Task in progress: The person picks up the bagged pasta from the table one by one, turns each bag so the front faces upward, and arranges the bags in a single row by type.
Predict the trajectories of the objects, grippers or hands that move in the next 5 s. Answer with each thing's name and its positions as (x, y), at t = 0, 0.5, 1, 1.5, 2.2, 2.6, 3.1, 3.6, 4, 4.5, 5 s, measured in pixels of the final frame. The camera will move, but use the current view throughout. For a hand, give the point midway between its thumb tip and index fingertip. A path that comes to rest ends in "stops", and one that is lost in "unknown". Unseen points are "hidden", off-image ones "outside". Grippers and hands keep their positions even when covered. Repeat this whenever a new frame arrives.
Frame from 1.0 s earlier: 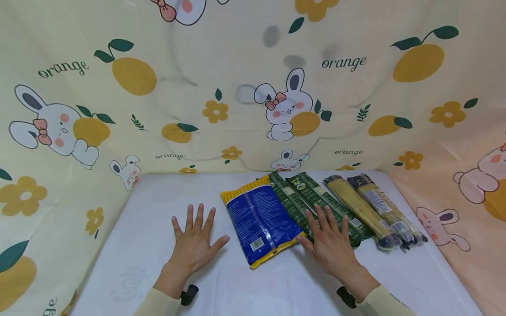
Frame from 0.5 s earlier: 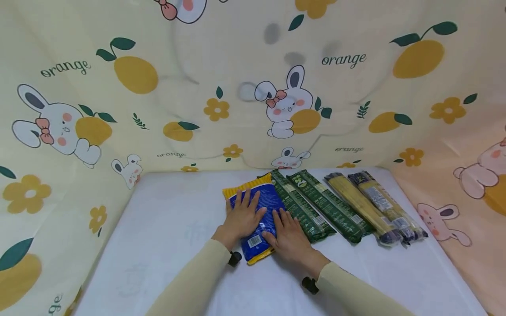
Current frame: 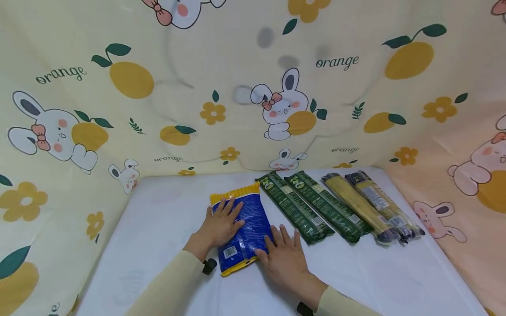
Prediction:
blue and yellow orecchiette bag: (241, 229) (243, 229) (246, 227) (254, 219) (246, 218) (243, 220) (239, 231) (233, 234) (235, 230) (218, 223) (196, 218)
left hand: (248, 211) (264, 189) (254, 181) (246, 173) (240, 176) (237, 182) (225, 186) (219, 189) (220, 187) (205, 185) (189, 180)
right hand: (264, 243) (282, 250) (274, 246) (273, 238) (263, 247) (256, 251) (271, 250) (260, 250) (267, 241) (250, 231) (225, 226)

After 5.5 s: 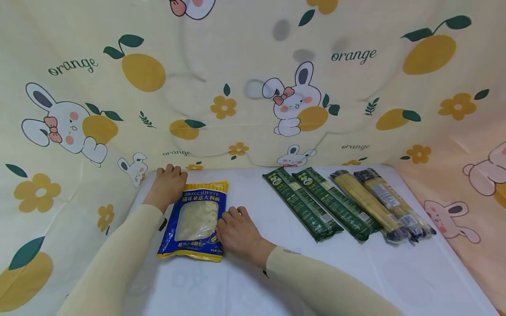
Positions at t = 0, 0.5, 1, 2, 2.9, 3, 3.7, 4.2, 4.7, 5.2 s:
blue and yellow orecchiette bag: (195, 220) (196, 220) (192, 220) (164, 217) stops
green Olivoila spaghetti pack: (302, 204) (302, 204) (300, 204) (275, 218) (272, 236) (271, 236) (276, 208) (279, 213) (274, 213) (275, 217)
left hand: (188, 181) (225, 203) (225, 213) (217, 203) (275, 188) (273, 186) (267, 155) (281, 167) (262, 169) (267, 178)
right hand: (229, 227) (279, 208) (312, 209) (284, 236) (294, 266) (293, 266) (290, 245) (291, 247) (294, 246) (291, 252)

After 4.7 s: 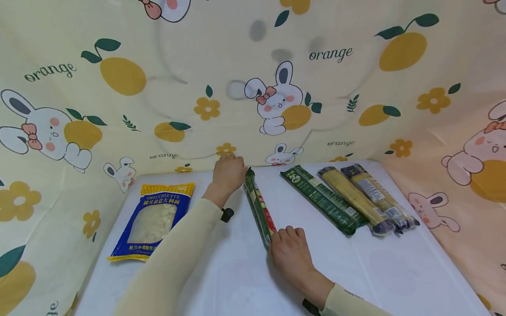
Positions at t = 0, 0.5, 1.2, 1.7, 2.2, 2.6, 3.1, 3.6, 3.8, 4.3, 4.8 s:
green Olivoila spaghetti pack: (261, 212) (263, 216) (272, 206) (268, 207) (265, 209) (259, 206) (250, 214) (227, 220) (220, 221) (209, 225) (206, 226)
left hand: (249, 169) (256, 178) (261, 159) (259, 161) (257, 161) (241, 160) (237, 166) (222, 174) (217, 176) (214, 189) (230, 218)
right hand: (281, 244) (279, 249) (277, 250) (279, 246) (282, 237) (282, 234) (271, 238) (245, 241) (237, 242) (249, 249) (314, 208)

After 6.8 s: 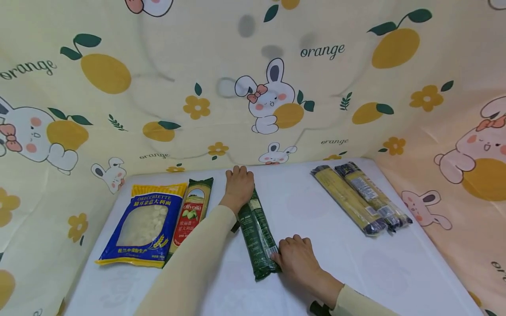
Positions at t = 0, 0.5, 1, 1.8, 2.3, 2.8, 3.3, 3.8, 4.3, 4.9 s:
green Olivoila spaghetti pack: (257, 233) (256, 220) (266, 196) (265, 200) (263, 202) (260, 205) (247, 218) (233, 222) (222, 223) (217, 221)
left hand: (253, 181) (254, 165) (256, 147) (261, 154) (261, 158) (249, 156) (238, 168) (230, 174) (224, 176) (239, 207)
right hand: (282, 256) (282, 247) (283, 232) (278, 237) (278, 226) (277, 229) (263, 237) (244, 237) (231, 240) (231, 249)

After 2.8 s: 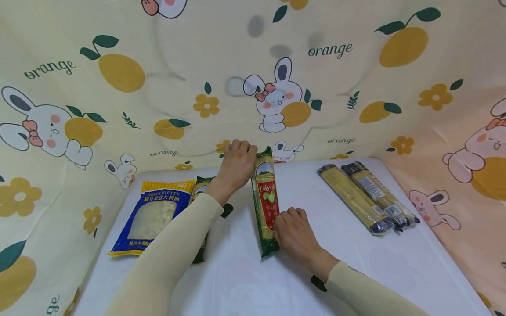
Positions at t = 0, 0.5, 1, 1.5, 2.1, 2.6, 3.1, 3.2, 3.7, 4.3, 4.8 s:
green Olivoila spaghetti pack: (266, 202) (254, 214) (240, 218) (229, 219) stops
clear La Sicilia spaghetti pack: (354, 199) (354, 199) (354, 199) (354, 199) (354, 199) (354, 199) (352, 198) (351, 200) (311, 207) (281, 221) (282, 224)
left hand: (256, 154) (245, 165) (237, 172) (231, 174) (245, 204) (246, 206) unknown
right hand: (283, 226) (270, 233) (251, 233) (238, 235) (238, 244) (304, 206) (350, 198) (349, 198) (310, 214) (303, 239) (304, 248)

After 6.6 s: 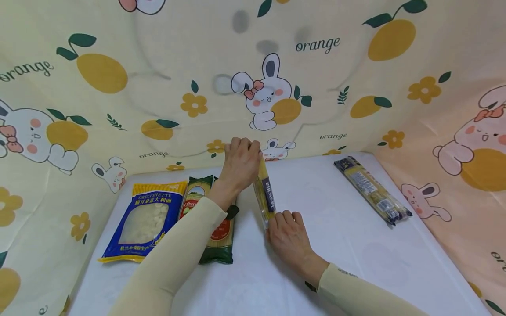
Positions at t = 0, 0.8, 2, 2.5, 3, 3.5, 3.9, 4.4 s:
clear La Sicilia spaghetti pack: (266, 191) (264, 198) (265, 196) (263, 197) (253, 210) (252, 214) stops
left hand: (264, 151) (265, 154) (252, 155) (250, 152) (249, 164) (251, 166) (265, 191) (265, 196)
right hand: (277, 226) (279, 218) (288, 229) (287, 229) (271, 238) (268, 235) (261, 229) (277, 216)

